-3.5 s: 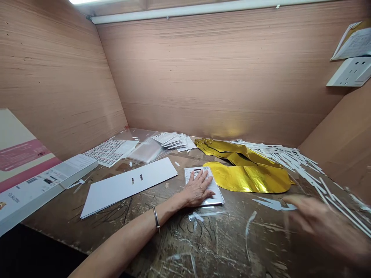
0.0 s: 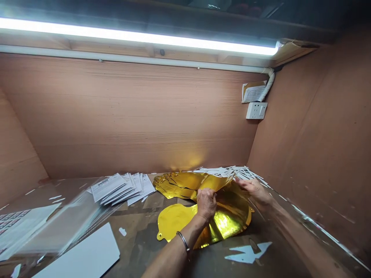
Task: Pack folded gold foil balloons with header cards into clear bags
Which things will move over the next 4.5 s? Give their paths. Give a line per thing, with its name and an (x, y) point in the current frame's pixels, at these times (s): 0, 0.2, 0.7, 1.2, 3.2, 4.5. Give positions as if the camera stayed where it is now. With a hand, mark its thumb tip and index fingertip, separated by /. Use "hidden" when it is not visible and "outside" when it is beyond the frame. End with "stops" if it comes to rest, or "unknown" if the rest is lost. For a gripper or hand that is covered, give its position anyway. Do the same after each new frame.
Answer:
gold foil balloon: (219, 193) (222, 194) (203, 190) (143, 179) outside outside
left hand: (215, 194)/(219, 198) (216, 194)/(219, 198) (179, 169)/(182, 172) (135, 136)/(142, 140) (115, 237)/(112, 240) outside
right hand: (232, 183)/(232, 189) (230, 186)/(233, 190) (234, 188)/(240, 196) (236, 167)/(241, 165) outside outside

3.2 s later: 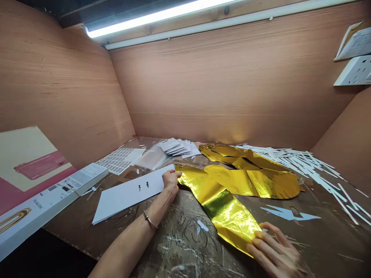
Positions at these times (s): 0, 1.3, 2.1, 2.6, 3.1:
gold foil balloon: (219, 205) (214, 219) hidden hidden (209, 204)
left hand: (181, 168)/(179, 170) (215, 269)/(209, 257) unknown
right hand: (262, 254)/(247, 250) (198, 214)/(201, 210) unknown

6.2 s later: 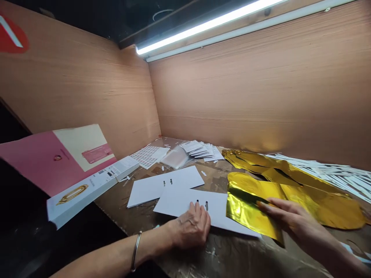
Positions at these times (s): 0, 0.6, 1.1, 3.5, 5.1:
gold foil balloon: (253, 210) (237, 218) hidden hidden hidden
white folding header card: (204, 208) (212, 206) (241, 215) (242, 188) (260, 251)
clear plastic bag: hidden hidden hidden (182, 157) (214, 180)
left hand: (201, 224)/(207, 212) (187, 186)/(189, 176) (245, 232)/(234, 203) (188, 168)/(190, 169) (224, 194)/(224, 203)
right hand: (258, 207)/(257, 215) (246, 212)/(254, 221) (244, 210)/(244, 213) (248, 190)/(240, 192) (273, 253)/(266, 247)

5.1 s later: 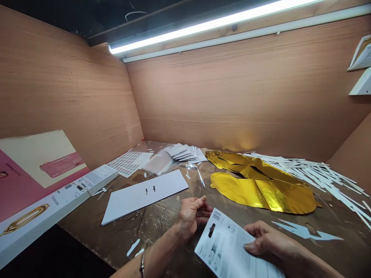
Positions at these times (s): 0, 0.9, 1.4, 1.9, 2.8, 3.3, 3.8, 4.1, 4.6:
white folding header card: (235, 251) (230, 216) (233, 218) (224, 205) (217, 198) (219, 200) (219, 196) (218, 200) (220, 204)
clear plastic bag: (196, 184) (227, 174) (233, 225) (224, 208) (219, 203) (221, 205) (220, 199) (219, 202) (221, 209)
thin white straw: hidden hidden hidden hidden hidden (281, 218) (256, 213) (238, 211) (233, 225)
left hand: (206, 196)/(206, 205) (225, 203)/(227, 205) (227, 227)/(233, 223) (225, 225)/(227, 223) (223, 219)/(222, 210) (218, 224)/(223, 215) (222, 213)/(226, 211) (225, 227)/(229, 225) (234, 216)/(228, 207)
right hand: (248, 249)/(243, 243) (246, 216)/(245, 202) (242, 230)/(237, 227) (235, 228)/(233, 226) unknown

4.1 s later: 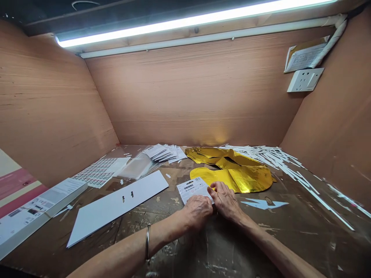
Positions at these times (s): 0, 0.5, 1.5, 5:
white folding header card: (195, 193) (197, 197) (199, 202) (165, 149)
clear plastic bag: (196, 195) (198, 201) (199, 205) (165, 149)
thin white straw: (212, 199) (209, 213) hidden hidden
left hand: (202, 217)/(206, 214) (209, 205)/(204, 198) (207, 210)/(207, 193) (160, 190)/(162, 189)
right hand: (209, 188)/(210, 189) (221, 216)/(217, 214) (260, 218)/(249, 211) (172, 147)/(172, 148)

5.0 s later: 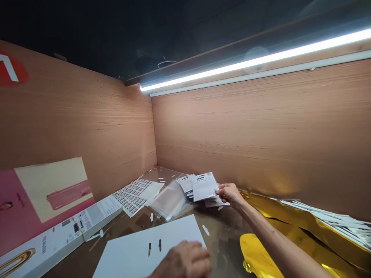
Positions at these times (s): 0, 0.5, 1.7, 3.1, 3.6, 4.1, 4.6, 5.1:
white folding header card: (205, 187) (192, 181) stops
clear plastic bag: (205, 187) (192, 181) stops
gold foil balloon: hidden (290, 216) (365, 252) outside outside outside outside outside
left hand: outside/(210, 276) (196, 194)/(195, 186) (331, 209)/(333, 219) (209, 211)/(214, 216) unknown
right hand: (215, 186)/(214, 188) (236, 201)/(235, 193) (360, 197)/(368, 205) unknown

